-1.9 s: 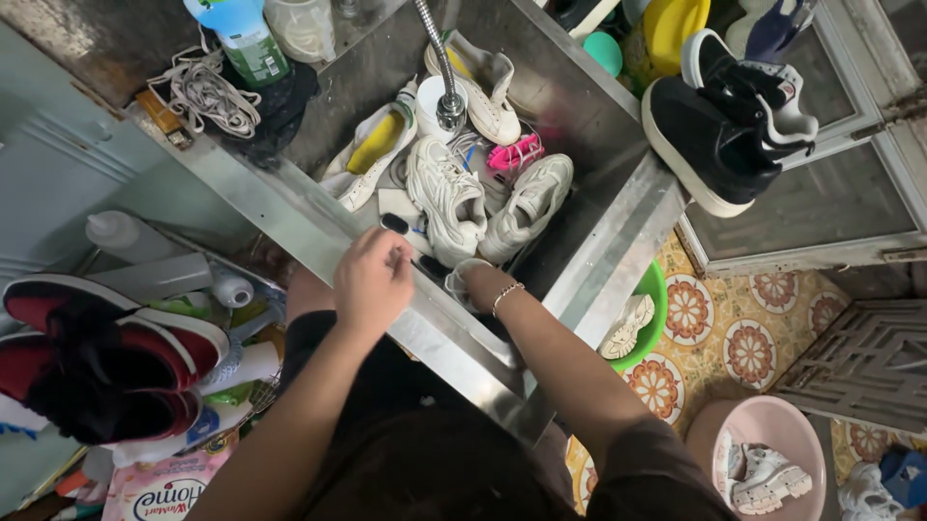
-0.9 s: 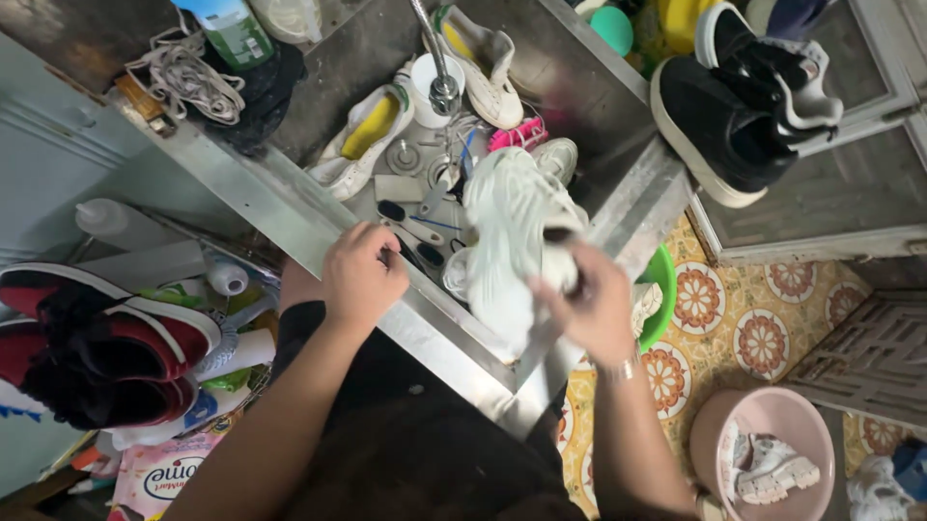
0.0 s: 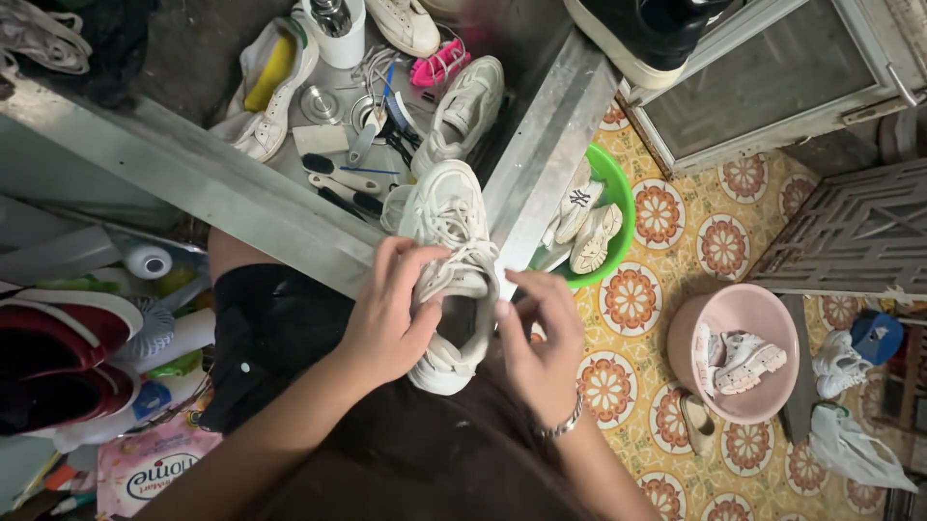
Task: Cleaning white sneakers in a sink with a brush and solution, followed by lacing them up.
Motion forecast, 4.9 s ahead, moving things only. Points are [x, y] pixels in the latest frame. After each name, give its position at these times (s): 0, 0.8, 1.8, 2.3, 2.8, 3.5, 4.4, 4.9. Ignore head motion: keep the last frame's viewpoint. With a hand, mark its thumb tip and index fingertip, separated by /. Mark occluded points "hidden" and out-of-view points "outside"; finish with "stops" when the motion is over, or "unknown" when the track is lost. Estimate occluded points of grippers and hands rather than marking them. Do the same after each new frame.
white chunky sneaker: [449, 272] [621, 179] [602, 148] [630, 148] [645, 171] [620, 179] [667, 140] [636, 135]
white shoelace: [458, 242] [643, 154] [618, 163] [658, 117] [679, 152] [459, 151] [649, 220] [663, 119]
left hand: [437, 298]/[442, 250] [489, 256]/[520, 219] [487, 264]/[519, 231] [485, 259]/[526, 228] [539, 222]/[545, 221] [292, 26]/[299, 26] [506, 249]/[535, 231] [497, 242]/[508, 239]
right hand: [491, 313]/[501, 283] [524, 266]/[550, 230] [651, 189]/[647, 192] [642, 214]/[669, 207] [545, 250]/[576, 216] [554, 264]/[571, 249] [653, 260]/[674, 246] [549, 257]/[560, 229]

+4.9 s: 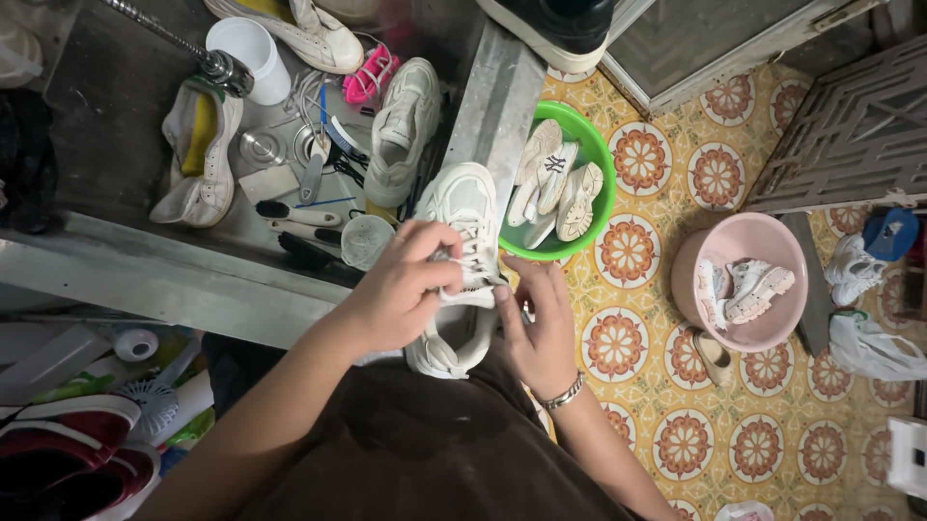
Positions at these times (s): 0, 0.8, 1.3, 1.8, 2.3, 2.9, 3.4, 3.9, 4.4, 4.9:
white chunky sneaker: [456, 269] [445, 272] [442, 271] [437, 277] [459, 286] [460, 282] [458, 278] [458, 279] [456, 277] [469, 293]
white shoelace: [472, 258] [389, 301] [440, 262] [440, 286] [521, 295] [483, 267] [423, 256] [361, 270] [470, 263] [478, 281]
left hand: [439, 293]/[447, 290] [302, 345]/[316, 339] [376, 271]/[372, 246] [419, 289]/[450, 258] [441, 295]/[473, 280] [446, 292]/[463, 280] [330, 248]/[344, 260] [176, 266]/[210, 273] [457, 288]/[469, 237] [447, 296]/[479, 261]
right hand: [499, 291]/[505, 260] [496, 292]/[495, 261] [492, 310]/[461, 289] [475, 312]/[463, 305] [678, 270]/[643, 316] [486, 294]/[514, 251] [501, 293]/[488, 253] [500, 301]/[484, 264] [487, 280]/[482, 261] [500, 303]/[518, 300]

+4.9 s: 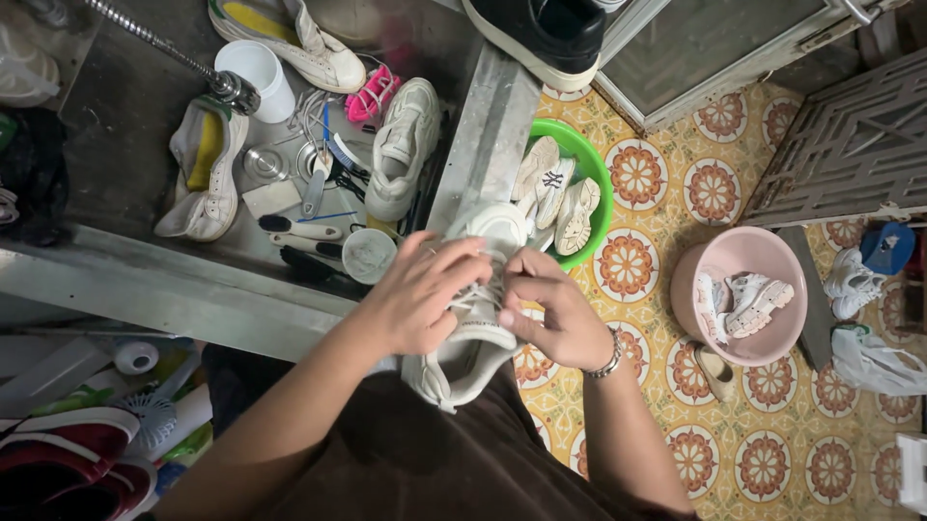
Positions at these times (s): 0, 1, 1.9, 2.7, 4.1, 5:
white chunky sneaker: [469, 304] [474, 295] [482, 299] [461, 289] [445, 302] [464, 306]
white shoelace: [478, 292] [496, 288] [502, 282] [427, 264] [467, 272] [503, 281]
left hand: [448, 307]/[478, 273] [446, 302]/[478, 273] [457, 308]/[493, 280] [371, 251]/[392, 278] [447, 303]/[466, 230] [435, 311]/[481, 250]
right hand: [499, 313]/[517, 310] [600, 293]/[539, 297] [643, 319]/[668, 290] [511, 310]/[530, 242] [495, 315]/[468, 266] [546, 285]/[536, 311]

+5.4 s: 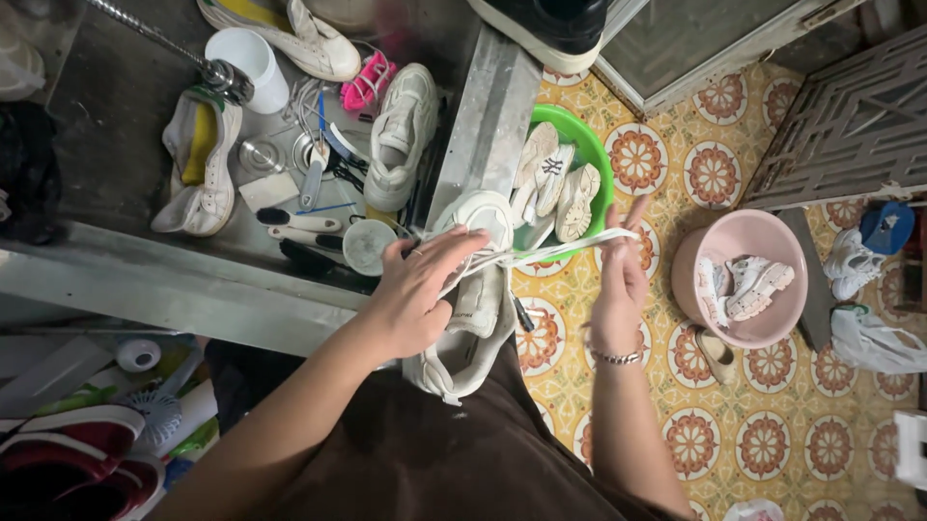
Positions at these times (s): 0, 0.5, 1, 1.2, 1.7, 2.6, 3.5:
white chunky sneaker: [465, 294] [464, 303] [396, 300] [340, 333] [568, 297] [73, 160] [73, 160]
white shoelace: [536, 253] [582, 277] [402, 276] [314, 324] [138, 460] [198, 408] [331, 212]
left hand: [436, 307]/[477, 241] [446, 316]/[479, 254] [406, 286]/[387, 275] [345, 343]/[307, 325] outside [71, 419]/[98, 419] [173, 253]/[178, 251]
right hand: [628, 263]/[622, 208] [711, 295]/[713, 294] [423, 367]/[444, 283] [432, 377]/[397, 297] [646, 296]/[615, 277] [218, 430]/[187, 380] [331, 236]/[337, 221]

